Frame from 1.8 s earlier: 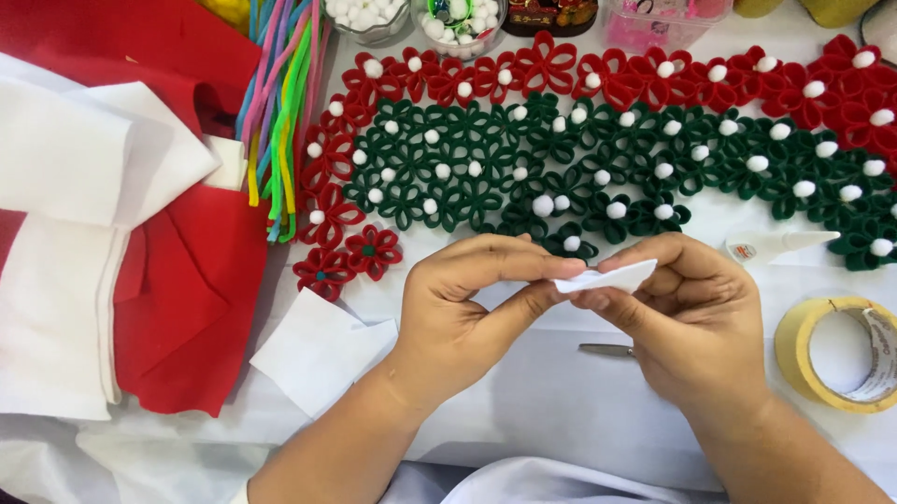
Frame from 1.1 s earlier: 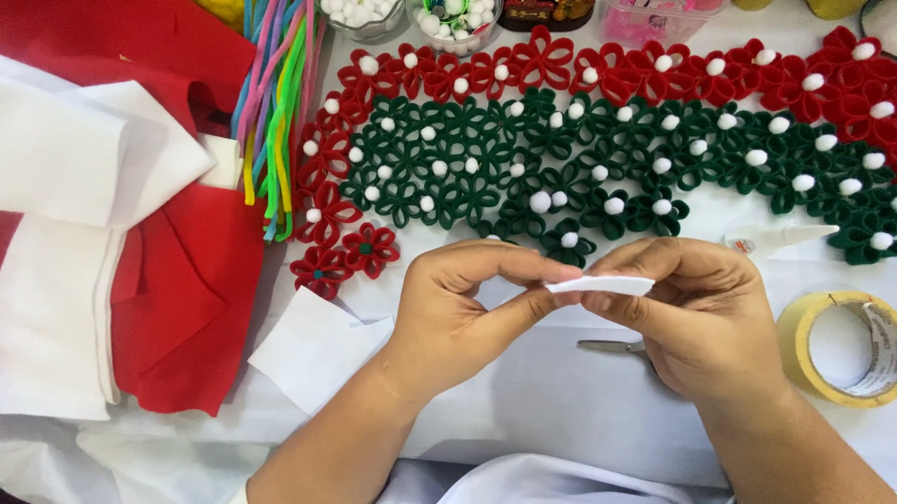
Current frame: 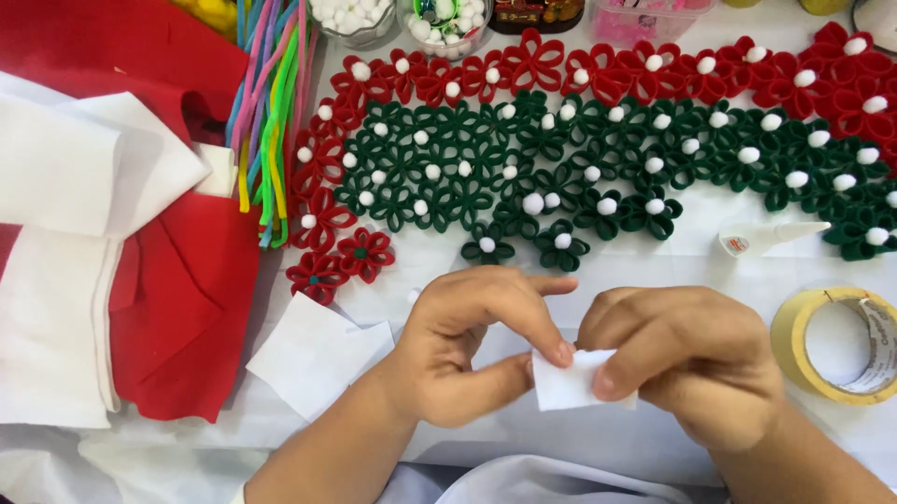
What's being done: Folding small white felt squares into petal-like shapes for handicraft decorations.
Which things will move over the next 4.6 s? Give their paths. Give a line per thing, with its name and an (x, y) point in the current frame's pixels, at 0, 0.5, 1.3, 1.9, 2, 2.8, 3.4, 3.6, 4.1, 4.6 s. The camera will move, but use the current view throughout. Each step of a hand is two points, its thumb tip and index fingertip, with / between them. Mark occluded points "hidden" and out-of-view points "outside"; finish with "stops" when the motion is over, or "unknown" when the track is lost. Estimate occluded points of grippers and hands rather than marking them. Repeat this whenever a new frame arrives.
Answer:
small white felt square: (582, 381) (584, 389) (580, 392) (574, 319) (569, 333) (570, 366) (560, 370) (568, 371) (555, 370) (586, 369)
left hand: (534, 368)/(548, 355) (554, 376)/(557, 376) (530, 370)/(542, 382) (566, 338)/(554, 303) (574, 350)/(555, 313) (590, 374)/(573, 366) (584, 371)/(558, 358) (584, 373)/(564, 374) (595, 365)/(536, 342) (572, 377)/(568, 328)
right hand: (626, 393)/(609, 395) (620, 403)/(608, 396) (648, 415)/(615, 400) (599, 334)/(600, 287) (591, 341)/(581, 309) (570, 353)/(577, 338) (572, 355)/(575, 341) (576, 356)/(580, 345) (568, 364)/(577, 348) (593, 350)/(583, 338)

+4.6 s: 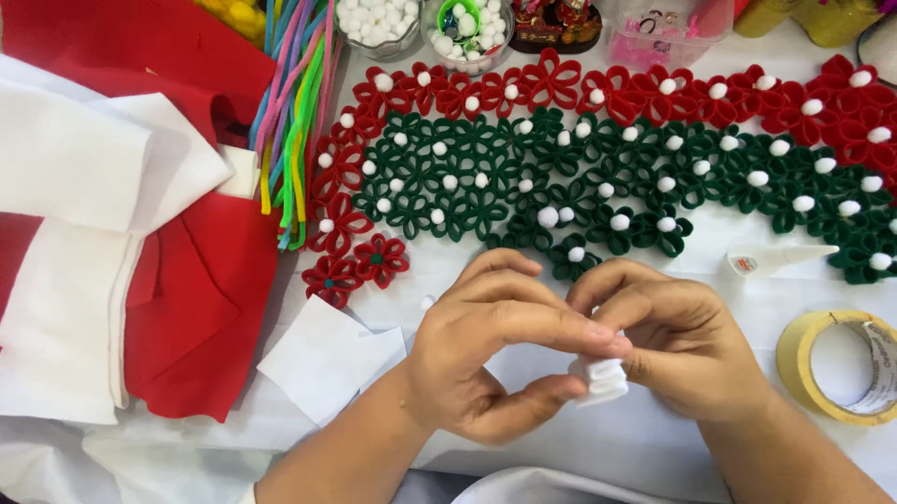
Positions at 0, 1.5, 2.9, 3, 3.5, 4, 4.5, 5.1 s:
small white felt square: (601, 378) (617, 344) (602, 392) (602, 392) (606, 381) (598, 377) (599, 379) (605, 382)
left hand: (588, 385)/(587, 336) (602, 359)/(600, 347) (613, 390)/(604, 381) (612, 389)/(602, 379) (606, 387)/(608, 394) (597, 384)/(600, 402) (600, 387)/(597, 401) (602, 384)/(606, 393)
right hand: (607, 360)/(597, 348) (597, 350)/(621, 361) (615, 379)/(603, 362) (617, 382)/(609, 365) (607, 377)/(604, 362) stops

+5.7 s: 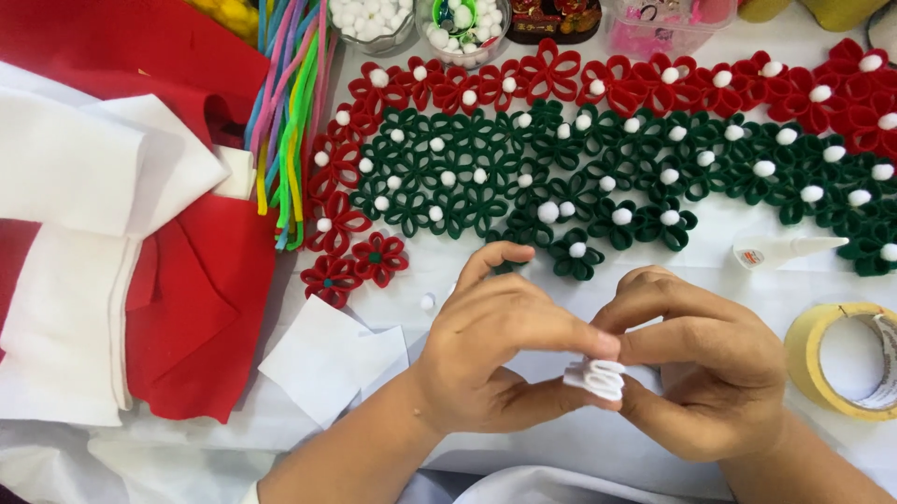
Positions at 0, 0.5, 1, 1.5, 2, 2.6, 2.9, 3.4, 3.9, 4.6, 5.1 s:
small white felt square: (597, 379) (610, 318) (611, 310) (593, 363) (601, 346) (605, 328) (597, 329) (599, 314) (584, 332) (597, 327) (594, 302)
left hand: (622, 390)/(604, 347) (582, 335)/(574, 250) (580, 331)/(585, 283) (575, 333)/(587, 332) (543, 353)/(571, 347) (583, 335)/(554, 288) (579, 325)/(553, 271) (591, 324)/(566, 292) (575, 311)/(572, 285) (587, 349)/(590, 296) (582, 321)/(582, 293)
right hand: (605, 385)/(609, 364) (630, 354)/(658, 314) (615, 347)/(628, 295) (636, 347)/(626, 342) (654, 354)/(628, 347) (623, 346)/(661, 341) (625, 326)/(694, 328) (616, 334)/(669, 309) (608, 308)/(610, 290) (615, 344)/(614, 304) (609, 326)/(605, 294)

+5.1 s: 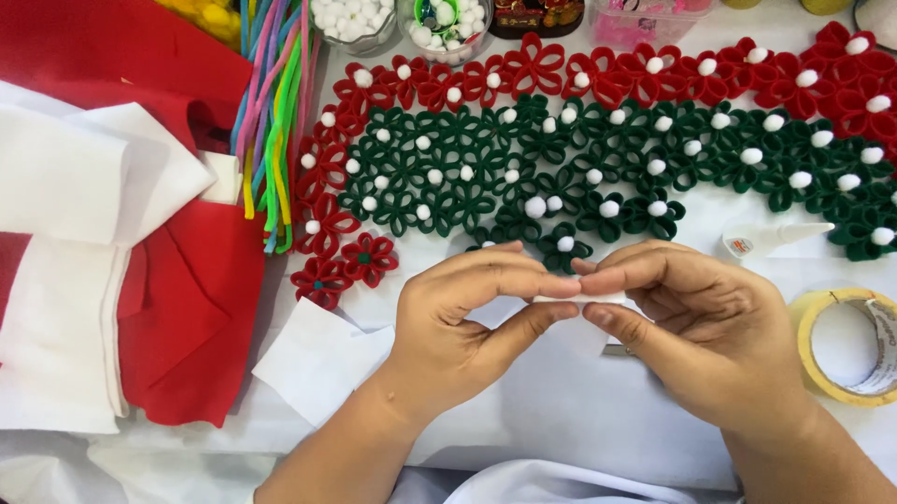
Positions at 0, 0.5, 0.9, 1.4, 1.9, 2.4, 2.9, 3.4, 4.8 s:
small white felt square: (580, 300) (581, 300) (573, 289) (581, 290) (569, 309) (578, 316) (575, 319) (565, 301) (578, 310)
small white glue bottle: (768, 239) (768, 239) (768, 239) (768, 239) (768, 239) (768, 239) (773, 242) (777, 244) (747, 327)
left hand: (568, 318)/(566, 290) (567, 319)/(565, 293) (567, 301)/(561, 288) (560, 314)/(553, 302) (561, 330)/(559, 307) (565, 337)/(565, 315) (561, 330)/(555, 307) (550, 316)/(544, 293) (563, 329)/(557, 301)
right hand: (598, 323)/(592, 291) (604, 325)/(596, 294) (594, 308)/(592, 288) (595, 311)/(597, 272) (579, 330)/(579, 312) (584, 338)/(590, 308) (656, 322)/(717, 258) (760, 259)/(875, 184) (751, 382)/(868, 230)

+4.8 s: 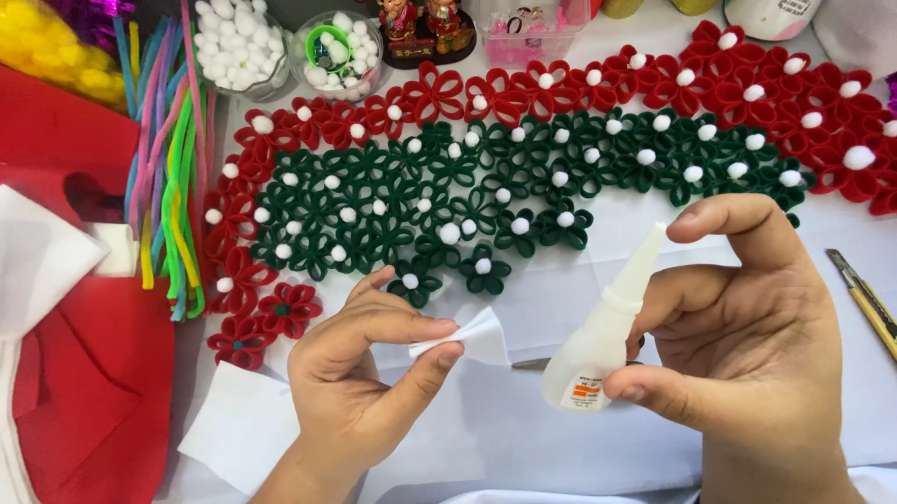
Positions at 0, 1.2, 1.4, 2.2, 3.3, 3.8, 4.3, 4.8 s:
small white felt square: (468, 337) (472, 338) (472, 339) (477, 342) (495, 357) (487, 352) (485, 339) (487, 302)
small white glue bottle: (603, 336) (599, 332) (600, 333) (675, 233) (625, 248) stops
left hand: (459, 358)/(444, 332) (464, 359)/(449, 330) (464, 359)/(450, 333) (470, 361)/(456, 335) (483, 390)/(470, 367) (475, 372)/(475, 353) (468, 354)/(471, 337) (460, 348)/(485, 345)
right hand: (616, 388)/(688, 231) (631, 378)/(656, 224) (629, 378)/(653, 225) (662, 264)/(752, 149) (511, 374)/(508, 337) (507, 367)/(504, 347) (513, 352)/(509, 323) (527, 354)/(534, 331)

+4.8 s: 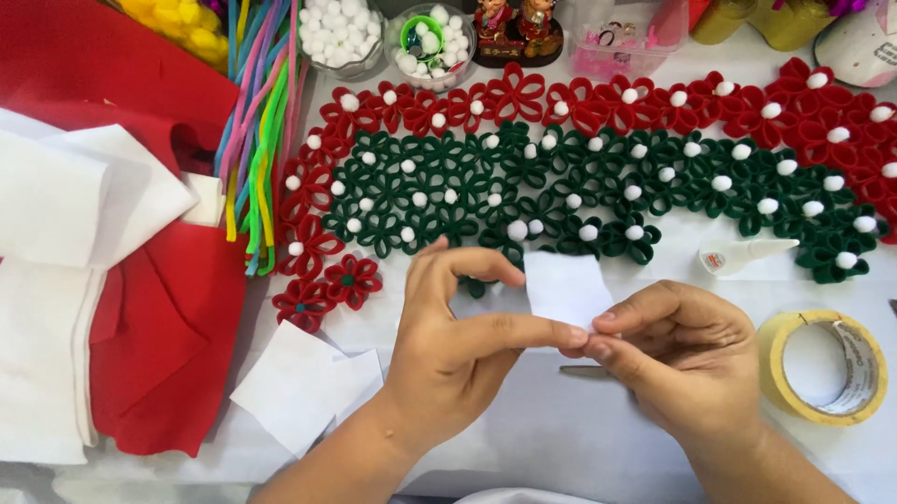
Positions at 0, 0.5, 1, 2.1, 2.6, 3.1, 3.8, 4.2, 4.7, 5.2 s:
small white felt square: (568, 294) (582, 287) (568, 285) (552, 294) (551, 293) (554, 299) (578, 325) (564, 314) (584, 382) (574, 420)
left hand: (537, 335)/(571, 334) (513, 320)/(550, 322) (540, 342)/(536, 300) (538, 321)/(553, 308) (533, 321)/(546, 306) (535, 318)/(549, 315) (558, 382)/(522, 276) (530, 347)/(541, 293) (530, 372)/(544, 361) (523, 404)/(560, 413)
right hand: (598, 351)/(610, 329) (594, 342)/(631, 312) (585, 358)/(622, 324) (582, 333)/(585, 302) (569, 334)/(578, 306) (580, 349)/(579, 324) (596, 359)/(657, 348) (592, 350)/(591, 300) (626, 374)/(614, 357) (615, 426)/(611, 419)

